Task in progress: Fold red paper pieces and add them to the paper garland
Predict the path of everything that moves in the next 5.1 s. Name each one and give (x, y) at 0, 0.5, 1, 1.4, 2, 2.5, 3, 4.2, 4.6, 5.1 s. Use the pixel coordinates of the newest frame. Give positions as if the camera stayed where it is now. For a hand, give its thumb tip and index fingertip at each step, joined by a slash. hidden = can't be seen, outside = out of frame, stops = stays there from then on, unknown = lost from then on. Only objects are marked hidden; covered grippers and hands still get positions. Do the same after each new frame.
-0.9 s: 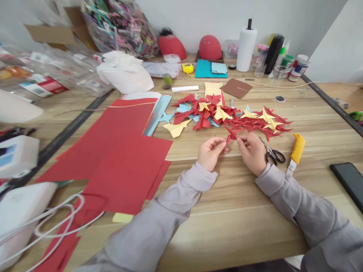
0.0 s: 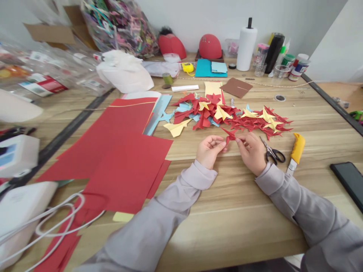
small red folded paper star: (231, 136) (231, 136) (232, 136) (228, 140) (225, 142) (226, 142) (229, 143) (231, 140) (230, 140) (235, 139)
left hand: (228, 143)/(223, 140) (232, 147)/(224, 141) (227, 143)/(223, 136) (228, 144)/(230, 141) (228, 147)/(228, 140) (227, 146)/(226, 139) (226, 145)/(230, 139) (223, 142)/(225, 139) (222, 139)/(221, 131) (220, 137)/(219, 130)
right hand: (239, 140)/(236, 141) (238, 140)/(236, 141) (240, 138)/(238, 140) (235, 145)/(230, 144) (236, 145)/(231, 145) (233, 147)/(232, 137) (236, 144)/(231, 143) (238, 143)/(233, 142) (237, 143)/(233, 141) (242, 141)/(240, 140)

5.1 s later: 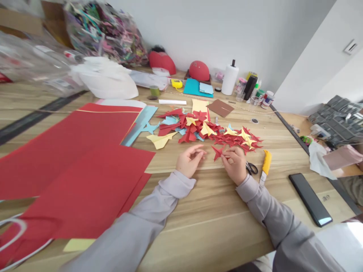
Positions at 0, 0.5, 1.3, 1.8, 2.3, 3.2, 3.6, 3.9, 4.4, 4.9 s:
small red folded paper star: (218, 153) (255, 133) hidden hidden hidden hidden hidden hidden hidden hidden
red rectangular paper sheet: (91, 189) (91, 189) (91, 189) (91, 189) (91, 187) (208, 176) (209, 171) (208, 168) (211, 168) (210, 172)
left hand: (205, 151)/(204, 145) (206, 151)/(205, 150) (202, 152)/(202, 151) (183, 157)/(185, 152) (150, 165)/(149, 162) (225, 198)/(230, 192) (206, 184)/(214, 178) (204, 184)/(213, 178) (212, 187)/(218, 181) (210, 187)/(213, 179)
right hand: (224, 156)/(222, 155) (257, 133)/(257, 135) (235, 159)/(235, 165) (251, 151)/(250, 156) unknown

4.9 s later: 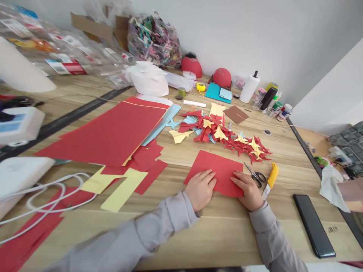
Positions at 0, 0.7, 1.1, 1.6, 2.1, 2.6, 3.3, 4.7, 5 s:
red rectangular paper sheet: (216, 173) (217, 172) (218, 172) (216, 170) (217, 169) (216, 191) (218, 170) (220, 176) (221, 176)
left hand: (214, 187)/(217, 180) (213, 187)/(217, 180) (202, 184)/(210, 181) (195, 178)/(204, 176) (200, 180)/(210, 175) (202, 185)/(206, 189) (201, 176)/(204, 165) (213, 193)/(220, 184) (213, 192)/(220, 181)
right hand: (240, 188)/(230, 178) (241, 187)/(230, 179) (240, 188)/(231, 179) (240, 188)/(232, 178) (236, 190)/(227, 182) (234, 197)/(227, 183) (235, 181)/(237, 190) (235, 180)/(238, 185) (234, 179)/(238, 185)

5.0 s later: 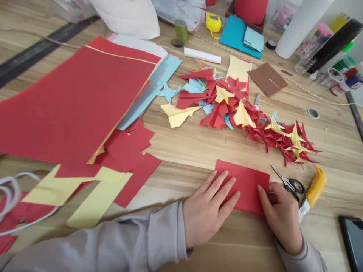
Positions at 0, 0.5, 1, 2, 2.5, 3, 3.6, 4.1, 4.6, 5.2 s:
left hand: (228, 209)/(240, 194) (227, 208)/(239, 192) (226, 209)/(238, 193) (226, 208)/(237, 194) (226, 208)/(237, 194) (226, 207)/(238, 194) (230, 207)/(233, 184) (224, 193)/(231, 181) (225, 194)/(231, 182) (227, 196)/(235, 182)
right hand: (260, 190)/(263, 196) (259, 188)/(266, 188) (261, 189)/(259, 182) stops

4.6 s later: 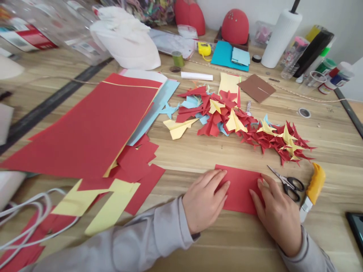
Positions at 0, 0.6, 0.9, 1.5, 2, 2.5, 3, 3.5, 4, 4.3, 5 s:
red rectangular paper sheet: (238, 189) (236, 189) (235, 188) (237, 185) (237, 186) (239, 177) (243, 176) (241, 172) (239, 183) stops
left hand: (225, 196)/(230, 184) (227, 198)/(234, 184) (227, 205)/(248, 202) (240, 208)/(262, 216) (243, 211)/(259, 214) (222, 200)/(235, 187) (231, 192)/(232, 172) (231, 191)/(231, 171) (226, 186)/(225, 178) (226, 186)/(230, 171) (222, 188)/(231, 171)
right hand: (254, 191)/(258, 181) (253, 191)/(257, 181) (255, 191)/(257, 182) (262, 192)/(257, 184) (261, 192)/(258, 186) (253, 197)/(255, 195) (240, 210)/(240, 202) (237, 202)/(236, 179) (238, 201)/(239, 177) (238, 198)/(243, 171) (239, 198)/(241, 171)

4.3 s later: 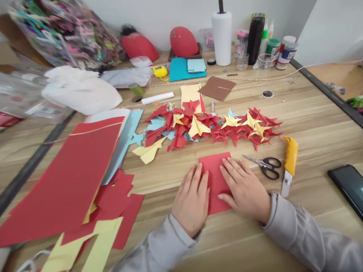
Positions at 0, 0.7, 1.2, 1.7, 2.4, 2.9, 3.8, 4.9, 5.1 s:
red rectangular paper sheet: (217, 182) (216, 182) (217, 183) (216, 183) (218, 182) (217, 182) (209, 160) (217, 184) (215, 184)
left hand: (207, 189)/(208, 173) (205, 192)/(209, 173) (206, 191)/(209, 172) (208, 189)/(209, 172) (208, 190)/(207, 173) (199, 183)/(204, 168) (194, 173)/(195, 168) (198, 190)/(202, 180) (210, 197)/(211, 183)
right hand: (220, 196)/(219, 168) (220, 196)/(217, 169) (220, 195)/(216, 169) (220, 196)/(217, 169) (219, 196)/(217, 169) (220, 195)/(217, 169) (244, 168)/(232, 162) (229, 189)/(228, 176) (229, 187)/(223, 169)

